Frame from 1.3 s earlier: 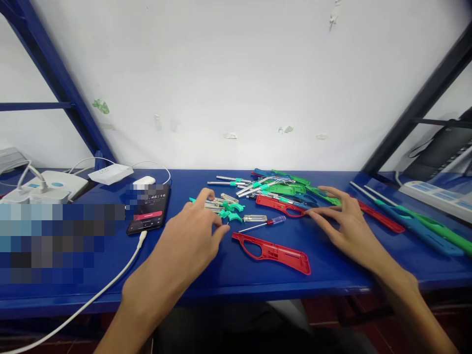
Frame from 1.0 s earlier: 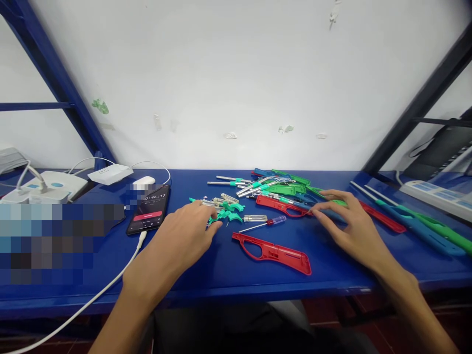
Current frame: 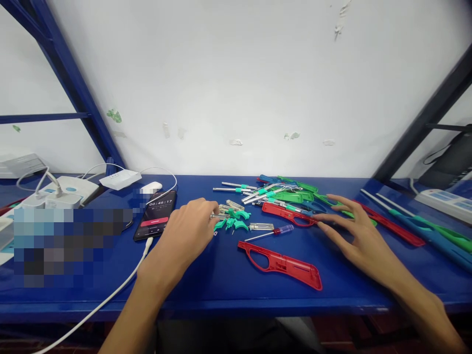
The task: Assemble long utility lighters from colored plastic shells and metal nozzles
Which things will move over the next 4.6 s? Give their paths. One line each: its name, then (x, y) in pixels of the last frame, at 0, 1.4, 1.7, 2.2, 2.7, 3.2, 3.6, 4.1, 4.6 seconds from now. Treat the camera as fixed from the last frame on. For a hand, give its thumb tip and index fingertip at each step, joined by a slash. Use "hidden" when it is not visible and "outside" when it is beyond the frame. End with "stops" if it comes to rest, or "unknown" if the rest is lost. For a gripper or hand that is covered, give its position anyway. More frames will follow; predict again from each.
small green plastic trigger: hidden hidden hidden hidden (243, 223) (245, 220) (252, 225) (263, 237) (255, 239)
left hand: (214, 215)/(215, 219) (226, 212)/(226, 184) (243, 226)/(253, 226) (251, 242)/(257, 243) (235, 228)/(238, 226) (240, 220)/(243, 221) (248, 227)/(256, 223) (241, 238)/(276, 224) (255, 232)/(264, 238)
right hand: (322, 227)/(313, 219) (323, 224)/(316, 208) (329, 219)/(323, 211) (329, 221)/(323, 219) (325, 223)/(319, 221) (323, 224)/(318, 223) (321, 224)/(315, 223) (296, 283)/(288, 259) (297, 271)/(292, 261)

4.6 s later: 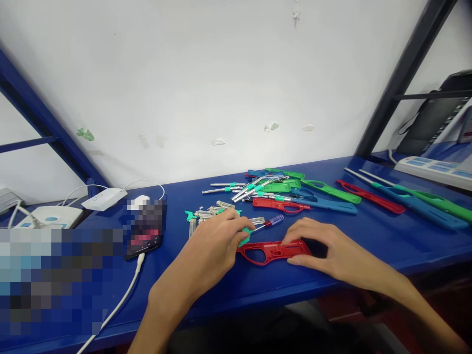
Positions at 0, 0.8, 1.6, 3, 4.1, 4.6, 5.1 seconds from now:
metal nozzle with green collar and wires: hidden hidden hidden (280, 183) (260, 189) (241, 192) (228, 217)
small green plastic trigger: (245, 237) (227, 238) (222, 235) hidden hidden hidden hidden
left hand: (243, 230)/(254, 234) (222, 234)/(232, 241) (223, 234)/(228, 243) (225, 223)/(228, 238) unknown
right hand: (289, 260)/(285, 250) (293, 222)/(288, 218) (288, 193)/(292, 195) (286, 183)/(285, 183) (270, 191)/(263, 191) (259, 210)/(251, 201) (296, 232)/(288, 225)

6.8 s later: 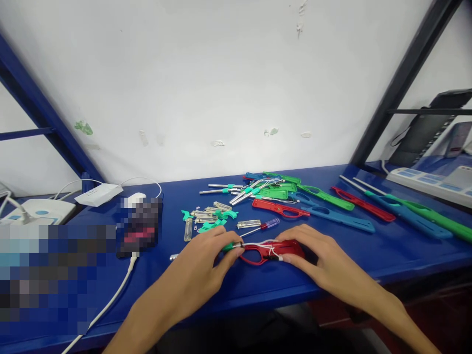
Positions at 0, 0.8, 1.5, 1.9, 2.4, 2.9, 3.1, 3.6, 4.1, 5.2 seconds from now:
red lighter shell half: (273, 252) (268, 254) (266, 252) (266, 252) (261, 256) (262, 257) (262, 258) (262, 259) stops
metal nozzle with green collar and wires: (220, 249) (210, 255) (206, 256) (206, 257) (208, 257) (207, 258) (207, 258) (207, 258) (207, 258) (205, 263)
left hand: (241, 247)/(245, 251) (226, 253)/(236, 242) (223, 251)/(233, 242) (224, 251)/(234, 241) (226, 254)/(236, 253) (227, 254)/(236, 251) (228, 254)/(237, 251) (227, 255)/(236, 252) (227, 255)/(236, 252) (227, 257)/(236, 256)
right hand: (280, 255)/(275, 247) (279, 258)/(274, 252) (281, 258)/(276, 256) (280, 259)/(276, 256) (272, 268)/(267, 257) (273, 262)/(267, 260) (273, 264)/(268, 261) (276, 264)/(268, 262) (277, 262)/(265, 259) (278, 262)/(267, 263)

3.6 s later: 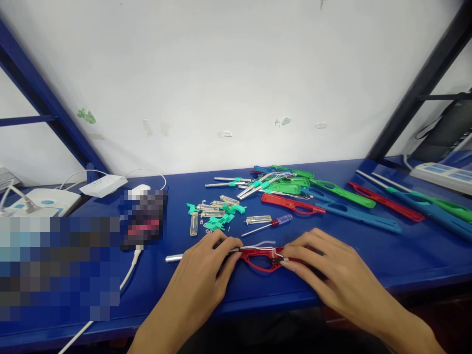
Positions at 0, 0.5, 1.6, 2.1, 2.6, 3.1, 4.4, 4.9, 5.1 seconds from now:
metal nozzle with green collar and wires: (214, 253) (214, 253) (212, 258) (213, 260) (211, 263) stops
left hand: (235, 251)/(244, 248) (235, 250)/(245, 248) (235, 253)/(245, 252) (236, 256)/(248, 255) (235, 259)/(246, 259) (236, 262)/(245, 265) stops
right hand: (288, 263)/(280, 260) (290, 260)/(277, 257) (291, 261)/(279, 261) (293, 263)/(285, 265) (290, 264)/(281, 265) (291, 263)/(284, 266) (292, 268)/(279, 265) (299, 270)/(286, 267) (302, 277)/(290, 278)

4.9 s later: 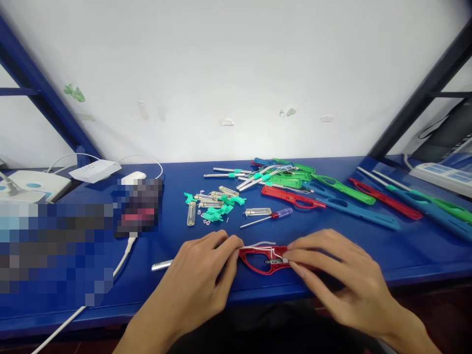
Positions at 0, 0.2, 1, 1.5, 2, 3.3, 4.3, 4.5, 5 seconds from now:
metal nozzle with green collar and wires: (206, 255) (206, 255) (206, 253) (207, 253) (213, 247) (215, 247) (216, 244) (215, 246) (214, 250)
left hand: (234, 251)/(240, 257) (234, 251)/(241, 256) (232, 248)/(243, 251) (234, 248)/(244, 248) (237, 247)/(248, 238) (235, 247)/(250, 242) (234, 250)/(248, 237) (233, 248)/(246, 243) (229, 250)/(240, 257)
right hand: (298, 263)/(285, 260) (301, 269)/(289, 271) (299, 272)/(275, 257) (303, 275)/(277, 262) (305, 271)/(282, 261) (304, 270)/(283, 261) (299, 268)/(282, 255) (255, 252)/(245, 248) (252, 250)/(244, 252)

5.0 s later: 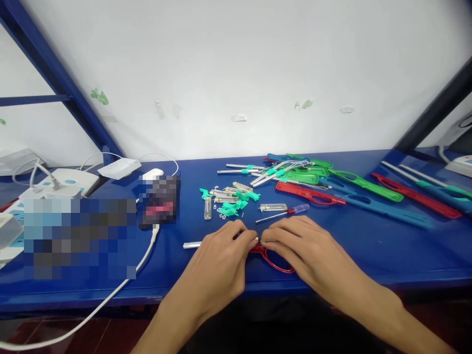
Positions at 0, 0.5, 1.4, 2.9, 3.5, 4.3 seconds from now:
left hand: (246, 242)/(257, 250) (250, 241)/(260, 245) (251, 242)/(262, 239) (253, 244)/(263, 241) (250, 245)/(264, 244) (249, 240)/(258, 238)
right hand: (269, 243)/(260, 245) (273, 241)/(261, 244) (271, 242)/(262, 243) (276, 248)/(263, 239) (300, 262)/(288, 245) (302, 259)/(289, 245)

